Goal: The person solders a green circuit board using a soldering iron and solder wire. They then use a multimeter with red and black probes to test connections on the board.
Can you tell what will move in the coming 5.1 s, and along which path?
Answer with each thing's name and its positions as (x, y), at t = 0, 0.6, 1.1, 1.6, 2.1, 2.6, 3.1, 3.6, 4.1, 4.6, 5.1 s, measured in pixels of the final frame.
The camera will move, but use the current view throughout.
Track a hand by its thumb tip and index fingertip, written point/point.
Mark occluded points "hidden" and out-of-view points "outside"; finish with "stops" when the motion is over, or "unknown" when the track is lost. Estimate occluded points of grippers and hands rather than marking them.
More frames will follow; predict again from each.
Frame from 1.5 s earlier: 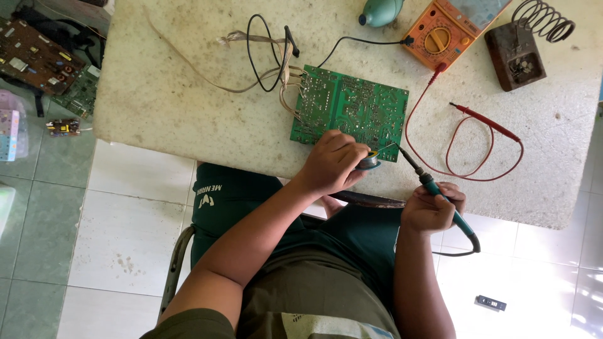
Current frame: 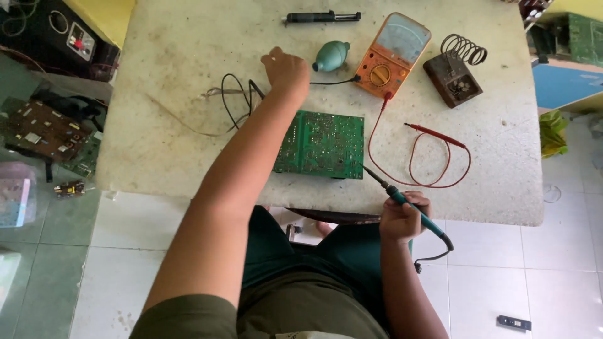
teal soldering iron: (402, 201) (401, 199) (511, 192) (509, 77) (486, 60) (485, 72) stops
black multimeter probe: (256, 89) (256, 89) (256, 89) (256, 89) (256, 89) (256, 89) (256, 89) (256, 89) (252, 88) (242, 73) (214, 122)
left hand: (296, 88)/(291, 72) (274, 70)/(268, 69) (304, 113)/(298, 116) (266, 147)/(264, 157) (265, 147)/(263, 159) (265, 147)/(263, 160) (265, 149)/(263, 159) (268, 143)/(268, 151) (260, 93)/(242, 87) (260, 71)/(257, 73) (223, 118)/(215, 107)
right hand: (406, 208)/(408, 203) (404, 207)/(406, 202) (532, 212)/(530, 204) (528, 85)/(530, 82) (498, 64)/(503, 63) (511, 81)/(493, 78) (496, 98)/(471, 96) (515, 162)/(525, 162) (447, 151)/(443, 151) (445, 144)/(449, 138) (441, 142)/(441, 141)

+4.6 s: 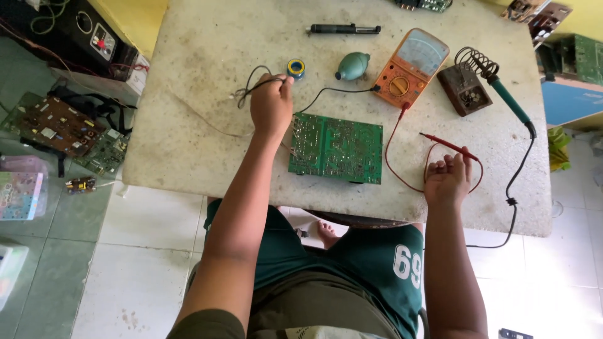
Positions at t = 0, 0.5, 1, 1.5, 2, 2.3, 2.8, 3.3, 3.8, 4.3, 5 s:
black multimeter probe: (273, 80) (246, 125) (278, 146) (288, 153) (304, 160) stops
red multimeter probe: (450, 146) (446, 147) (451, 153) (370, 179) (396, 159) (389, 161) stops
left hand: (291, 79)/(287, 80) (255, 122)/(247, 111) (280, 147)/(276, 141) (298, 152)/(293, 151) (315, 161)/(310, 158) stops
right hand: (461, 155)/(464, 149) (457, 152)/(456, 151) (466, 161)/(465, 159) (358, 174)/(367, 181) (392, 160)/(398, 160) (382, 163)/(391, 161) stops

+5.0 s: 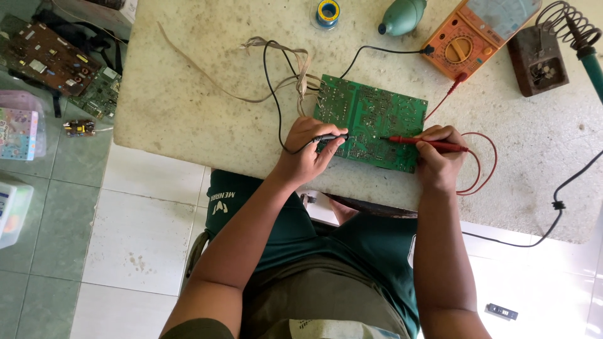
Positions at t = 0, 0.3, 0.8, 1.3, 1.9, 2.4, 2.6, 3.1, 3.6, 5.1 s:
red multimeter probe: (425, 143) (424, 143) (417, 158) (410, 169) (410, 166) (410, 166) (409, 166) (410, 166) (410, 167) (413, 171)
right hand: (417, 143)/(430, 144) (417, 144)/(431, 144) (402, 150)/(411, 150) (397, 157)/(404, 167) (398, 157)/(404, 166) (399, 158)/(406, 166) (400, 157)/(406, 165) (401, 157)/(407, 165) (400, 157)/(407, 166) (405, 160)/(411, 170)

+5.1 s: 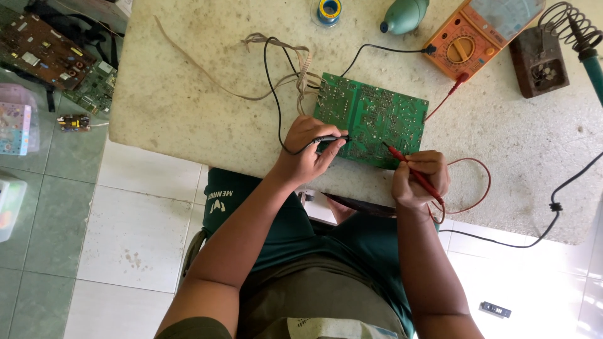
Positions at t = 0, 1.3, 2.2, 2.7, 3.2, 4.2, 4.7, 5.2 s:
red multimeter probe: (414, 171) (414, 171) (408, 181) (399, 176) (399, 175) (399, 175) (398, 171) (398, 170)
right hand: (405, 160)/(411, 170) (405, 160)/(412, 170) (398, 165)/(403, 177) (390, 163)/(395, 173) (390, 163)/(394, 173) (391, 164)/(396, 173) (386, 159)/(392, 167) (384, 159)/(391, 165)

